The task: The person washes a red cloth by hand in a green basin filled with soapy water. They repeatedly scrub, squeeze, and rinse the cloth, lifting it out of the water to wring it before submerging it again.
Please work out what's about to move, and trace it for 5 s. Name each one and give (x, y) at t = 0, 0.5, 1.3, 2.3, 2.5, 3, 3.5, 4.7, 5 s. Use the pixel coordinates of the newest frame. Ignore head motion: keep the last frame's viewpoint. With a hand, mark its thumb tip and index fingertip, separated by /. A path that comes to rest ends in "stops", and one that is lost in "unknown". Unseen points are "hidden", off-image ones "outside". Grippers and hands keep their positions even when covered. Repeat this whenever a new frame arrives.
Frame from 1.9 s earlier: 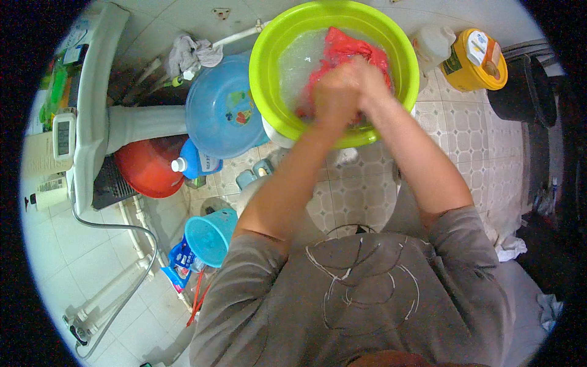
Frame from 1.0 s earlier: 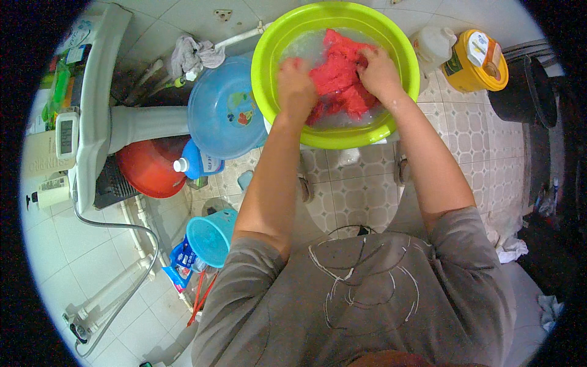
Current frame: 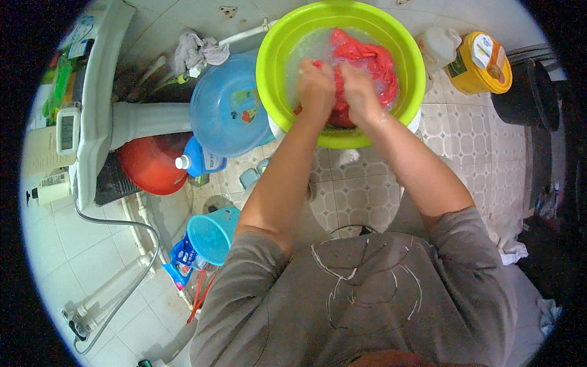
red cloth: (360, 61) (346, 59) (352, 63) (362, 54) (347, 74) (340, 73) (368, 69) (324, 82) (330, 83)
left hand: (334, 67)/(326, 63) (364, 76)/(359, 74) (297, 63)/(295, 57) (299, 49)/(300, 39) (289, 45)/(300, 39) (289, 47)/(311, 38) (311, 48)/(319, 47) (262, 50)/(286, 42) (264, 65)/(281, 60)
right hand: (346, 62)/(334, 67) (356, 62)/(348, 69) (387, 38)/(384, 29) (402, 29)/(388, 29) (378, 51)/(371, 40) (380, 75)/(374, 49) (407, 25)/(393, 23) (361, 90)/(360, 78) (387, 48)/(379, 49)

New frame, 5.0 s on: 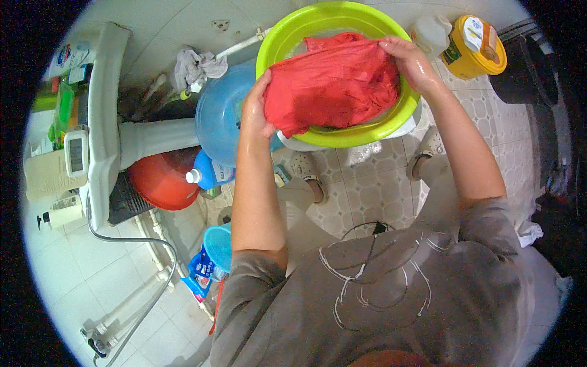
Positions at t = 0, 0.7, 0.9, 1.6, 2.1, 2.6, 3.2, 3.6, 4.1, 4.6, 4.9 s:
red cloth: (330, 84) (332, 73) (331, 76) (320, 81) (315, 70) (315, 62) (331, 63) (327, 80) (369, 81) (369, 80) (363, 82)
left hand: (265, 73)/(281, 67) (264, 69)/(279, 61) (264, 70)/(279, 63) (253, 71)/(267, 63) (235, 75)/(249, 61) (235, 71)/(253, 57) (247, 70)/(263, 58) (255, 68)/(277, 58) (358, 142)/(365, 119) (372, 148)/(370, 130) (350, 106)/(345, 100)
right hand: (381, 44)/(373, 46) (370, 17)/(370, 23) (376, 20)/(381, 22) (385, 58)/(388, 54) outside outside outside (399, 41)/(378, 39) (435, 46)/(411, 40) (444, 52)/(421, 43) (406, 34)/(389, 39)

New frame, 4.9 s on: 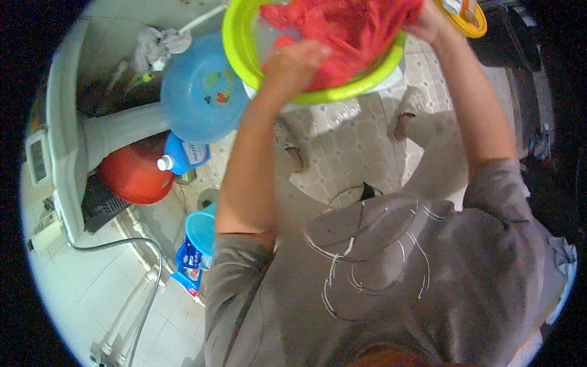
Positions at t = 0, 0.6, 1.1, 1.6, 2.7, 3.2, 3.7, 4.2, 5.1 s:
red cloth: (344, 33) (321, 46) (380, 27) (344, 5) (369, 13) (347, 21) (336, 16) (344, 30) (326, 38)
left hand: (330, 59)/(323, 54) (285, 29)/(296, 18) (332, 36)/(320, 19) (226, 7)/(222, 7) (305, 39)/(290, 27) (264, 20)/(252, 8) (221, 8)/outside (315, 39)/(307, 26) (314, 62)/(312, 51)

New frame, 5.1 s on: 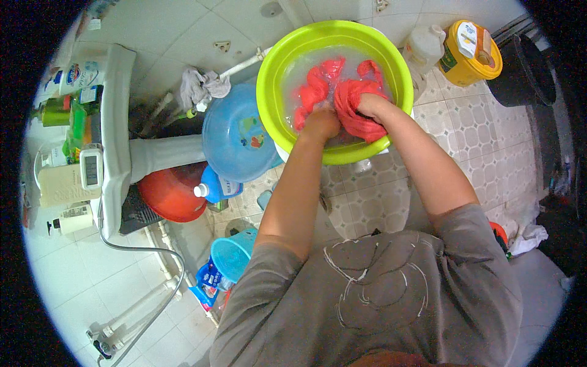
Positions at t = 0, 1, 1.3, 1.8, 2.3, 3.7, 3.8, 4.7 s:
red cloth: (347, 96) (339, 97) (348, 103) (339, 110) (338, 97) (337, 111) (337, 105) (333, 95)
left hand: (337, 119)/(336, 107) (292, 85)/(277, 72) (319, 115)/(323, 103) (335, 99)/(326, 96) (328, 83)/(318, 80) (336, 85)/(328, 86) (324, 81)/(319, 84) (290, 71)/(302, 70)
right hand: (341, 100)/(337, 104) (372, 69)/(360, 68) (360, 77)/(349, 78) (343, 89)/(332, 91) (341, 86)/(332, 92) (338, 89)/(330, 85) (337, 90)/(330, 88) (351, 65)/(346, 61)

